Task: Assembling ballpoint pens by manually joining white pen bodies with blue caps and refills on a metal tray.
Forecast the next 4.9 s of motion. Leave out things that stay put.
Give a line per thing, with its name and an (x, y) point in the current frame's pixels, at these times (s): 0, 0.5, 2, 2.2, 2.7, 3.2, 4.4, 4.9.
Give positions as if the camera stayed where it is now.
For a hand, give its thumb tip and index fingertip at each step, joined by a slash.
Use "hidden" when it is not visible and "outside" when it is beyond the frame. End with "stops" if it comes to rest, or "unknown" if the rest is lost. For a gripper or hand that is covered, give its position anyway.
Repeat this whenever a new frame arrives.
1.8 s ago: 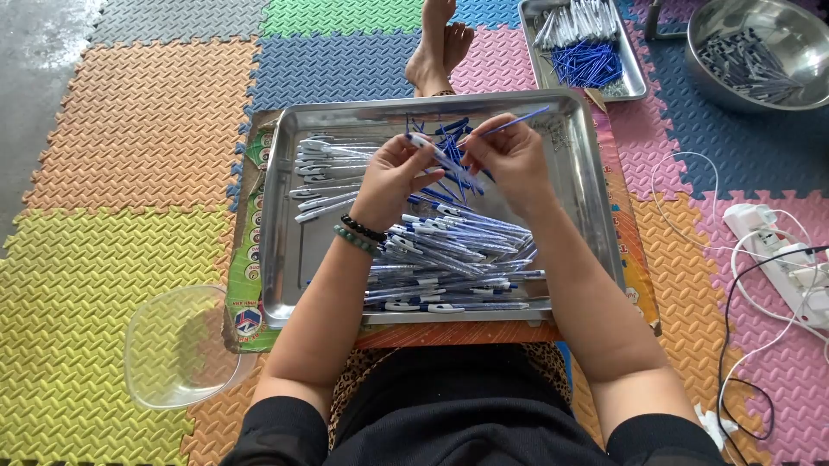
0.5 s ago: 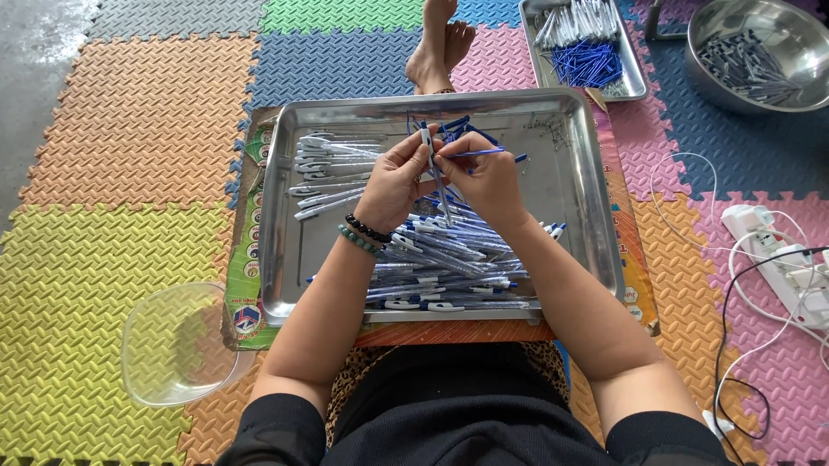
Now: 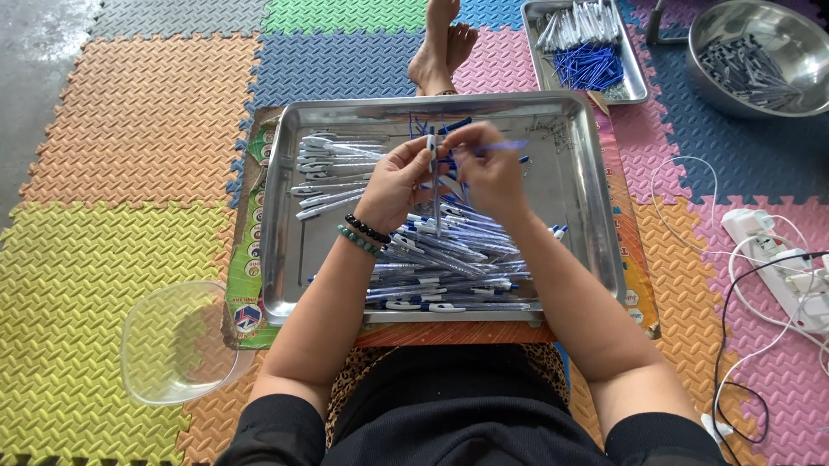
white pen body: (435, 179) (439, 206) (433, 167) (406, 119) (368, 119) (362, 124) stops
white pen body: hidden hidden hidden hidden hidden (483, 208) (440, 181) (442, 183)
blue pen refill: (492, 148) (530, 132) hidden hidden hidden hidden hidden hidden
blue pen refill: hidden hidden (456, 166) (474, 151) (567, 113) (552, 102) (480, 156) (480, 158)
blue pen cap: (433, 129) (476, 142) hidden hidden hidden hidden hidden hidden
left hand: (424, 152)/(434, 137) (446, 176)/(458, 168) (438, 156)/(440, 158) (417, 119)/(408, 93) (377, 141)/(385, 124) (446, 214)/(449, 207) (426, 137)/(433, 138) (428, 139)/(431, 140)
right hand: (457, 150)/(448, 141) (492, 114)/(486, 122) (469, 147)/(462, 158) (493, 127)/(490, 139) (594, 92)/(573, 100) (546, 99)/(534, 106) (441, 167)/(452, 159) (441, 168)/(451, 161)

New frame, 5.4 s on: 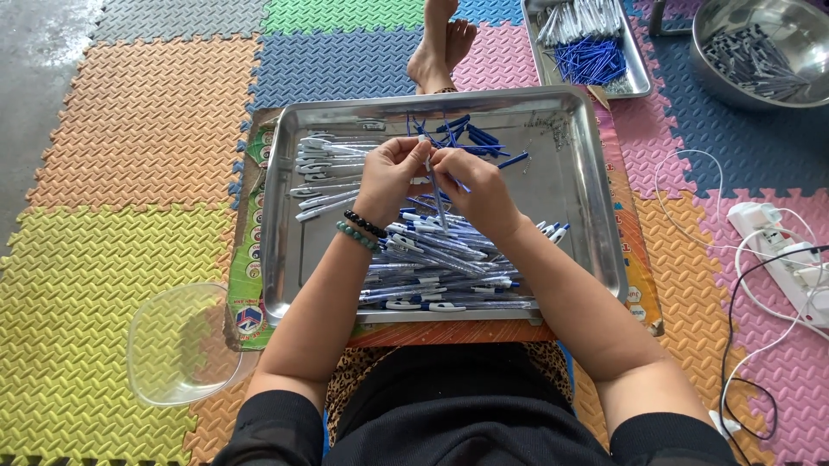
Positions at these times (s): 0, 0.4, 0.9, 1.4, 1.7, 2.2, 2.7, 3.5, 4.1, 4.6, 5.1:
white pen body: (435, 185) (432, 199) (423, 208) (417, 206) (409, 210) (404, 190) (365, 190) hidden hidden hidden hidden
white pen body: hidden hidden hidden hidden hidden hidden hidden hidden (451, 200) (423, 188) (430, 187)
blue pen refill: (464, 166) (482, 152) (536, 133) hidden hidden hidden hidden hidden hidden hidden hidden
blue pen refill: hidden hidden hidden (443, 150) (445, 164) (440, 185) (446, 172) (556, 111) (515, 124) (466, 154) (476, 153)
blue pen cap: (422, 132) (443, 144) (504, 125) hidden hidden hidden hidden hidden hidden hidden hidden
left hand: (422, 142)/(426, 143) (435, 153)/(443, 156) (435, 182)/(445, 169) (423, 174)/(432, 155) (425, 174)/(435, 162) (428, 177)/(424, 179) (418, 166)/(416, 163) (424, 201)/(432, 197) (440, 184)/(445, 173) (416, 149)/(421, 135) (420, 156)/(418, 139)
right hand: (433, 171)/(431, 165) (450, 140)/(446, 150) (524, 103)/(517, 112) (458, 133)/(462, 133) (450, 150)/(440, 158) (443, 161)/(440, 172) (449, 154)/(443, 164) (567, 88)/(554, 98) (528, 99)/(511, 122) (443, 160)/(448, 157) (443, 163)/(450, 154)

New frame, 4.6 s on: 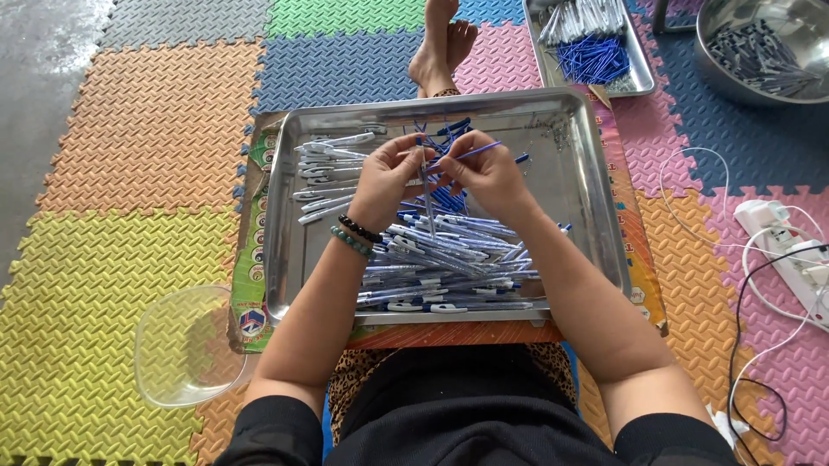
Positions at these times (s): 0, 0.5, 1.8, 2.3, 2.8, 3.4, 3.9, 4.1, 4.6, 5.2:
white pen body: (425, 188) (431, 187) (433, 187) (428, 190) (434, 207) (418, 217) (414, 213) (408, 192) (421, 193) (417, 145)
blue pen refill: (466, 154) (476, 153) (470, 173) (474, 133) hidden hidden hidden hidden hidden hidden
blue pen refill: hidden hidden hidden hidden hidden hidden (450, 163) (451, 176) stops
blue pen cap: (420, 140) (419, 139) (421, 137) (423, 138) (448, 152) (496, 128) hidden hidden hidden hidden
left hand: (417, 149)/(422, 136) (421, 156)/(419, 140) (426, 153)/(419, 141) (421, 153)/(421, 143) (438, 168)/(439, 163) (435, 188)/(439, 168) (436, 180)/(442, 172) (431, 179)/(436, 174) (435, 185)/(438, 183) (424, 160)/(433, 149)
right hand: (444, 160)/(449, 157) (443, 162)/(450, 154) (433, 178)/(437, 173) (452, 170)/(460, 136) (449, 150)/(451, 155) (518, 109)/(513, 114) (451, 154)/(442, 168) (463, 154)/(453, 166) (450, 159)/(443, 174) (449, 163)/(441, 164)

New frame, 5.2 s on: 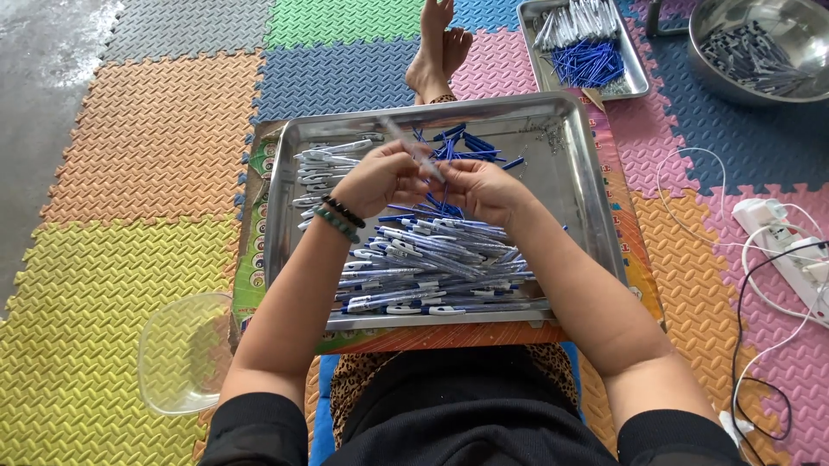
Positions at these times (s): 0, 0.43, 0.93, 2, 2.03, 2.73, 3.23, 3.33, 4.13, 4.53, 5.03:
white pen body: (412, 149) (460, 155) (411, 143) (332, 144) (335, 144) hidden hidden hidden hidden hidden hidden
white pen body: hidden hidden hidden hidden hidden hidden (451, 196) (443, 188) (431, 192) stops
blue pen refill: (447, 185) (509, 160) (587, 128) (539, 137) (541, 133) (486, 134) (509, 119) (498, 131) (470, 148) (470, 164) (465, 169)
left hand: (419, 163)/(428, 153) (469, 165)/(468, 170) (428, 151)/(429, 146) (322, 157)/(328, 140) (326, 158)/(332, 140) (435, 217)/(429, 215) (439, 187)/(438, 180) (432, 157)/(429, 149) (416, 162)/(426, 146) stops
right hand: (444, 166)/(436, 167) (543, 83)/(530, 80) (573, 152)/(572, 140) (535, 150)/(534, 142) (540, 144)/(539, 137) (486, 142)/(485, 146) (479, 137)/(483, 127) (470, 137)/(479, 135) (440, 167)/(443, 160) (434, 177)/(440, 171) (430, 182)/(435, 175)

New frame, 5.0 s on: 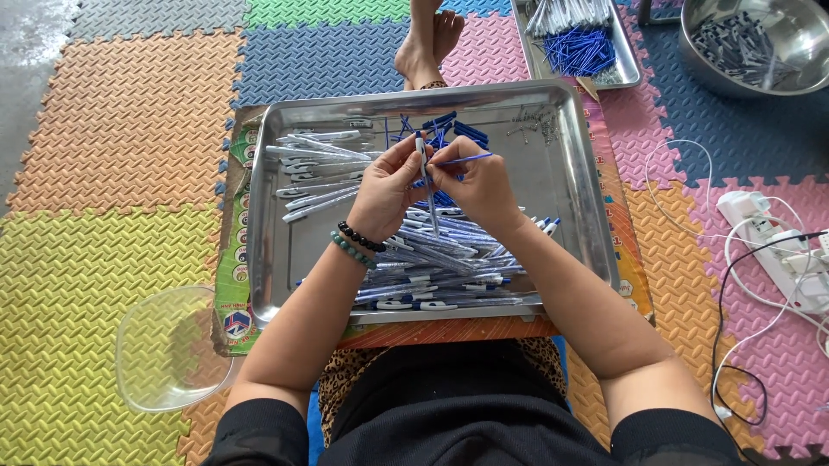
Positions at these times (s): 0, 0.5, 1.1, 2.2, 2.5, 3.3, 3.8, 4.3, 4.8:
white pen body: (427, 184) (422, 183) (433, 209) (410, 192) (406, 169) (329, 128) hidden hidden hidden
white pen body: (480, 211) (480, 211) (480, 211) (480, 211) (480, 211) (480, 211) (480, 211) (485, 211) (437, 182)
blue pen refill: (464, 159) (470, 126) hidden hidden hidden hidden hidden hidden hidden
blue pen refill: hidden hidden hidden (457, 159) (458, 158) (548, 103) (533, 107) (525, 106) (477, 150)
blue pen cap: (418, 135) (413, 134) (451, 154) hidden hidden hidden hidden hidden hidden
left hand: (415, 153)/(419, 133) (409, 153)/(415, 135) (434, 176)/(444, 166) (419, 167)/(436, 159) (412, 172)/(426, 168) (335, 124)/(346, 126) (449, 212)/(447, 209) (452, 204)/(453, 199) (415, 144)/(419, 136)
right hand: (427, 172)/(433, 165) (446, 162)/(450, 128) (451, 141)/(454, 151) (480, 130)/(461, 143) (464, 147)/(453, 155) (563, 90)/(548, 92) (543, 90)/(523, 105) (491, 118)/(493, 109) (440, 170)/(447, 161)

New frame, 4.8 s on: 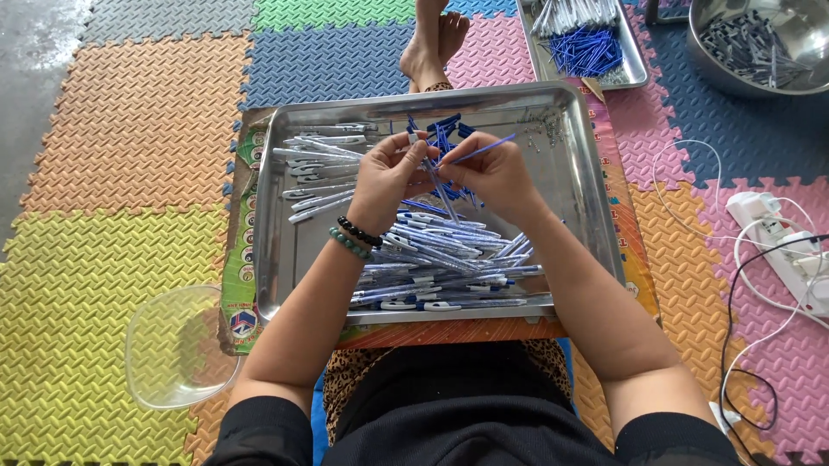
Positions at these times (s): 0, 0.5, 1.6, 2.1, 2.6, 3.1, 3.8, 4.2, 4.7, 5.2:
white pen body: (437, 181) (434, 185) (435, 189) (423, 190) (430, 207) (418, 216) (415, 213) (400, 196) (378, 188) (333, 144)
blue pen refill: hidden hidden hidden hidden hidden hidden (456, 157) (465, 167) (452, 176) (546, 123)
blue pen cap: (412, 131) (416, 135) (419, 139) (418, 139) (440, 153) (485, 135) hidden hidden hidden hidden
left hand: (417, 144)/(421, 136) (417, 155)/(423, 144) (420, 159)/(423, 148) (417, 156)/(422, 149) (433, 169)/(440, 165) (433, 183)/(440, 178) (426, 179)/(435, 165) (421, 184)/(428, 177) (399, 164)/(407, 155) (346, 147)/(348, 146)
right hand: (442, 171)/(449, 161) (438, 169)/(445, 160) (436, 172)/(446, 166) (447, 150)/(451, 137) (442, 150)/(445, 162) (511, 109)/(502, 114) (455, 146)/(446, 159) (474, 142)/(467, 158) (451, 156)/(450, 170) (557, 93)/(545, 108)

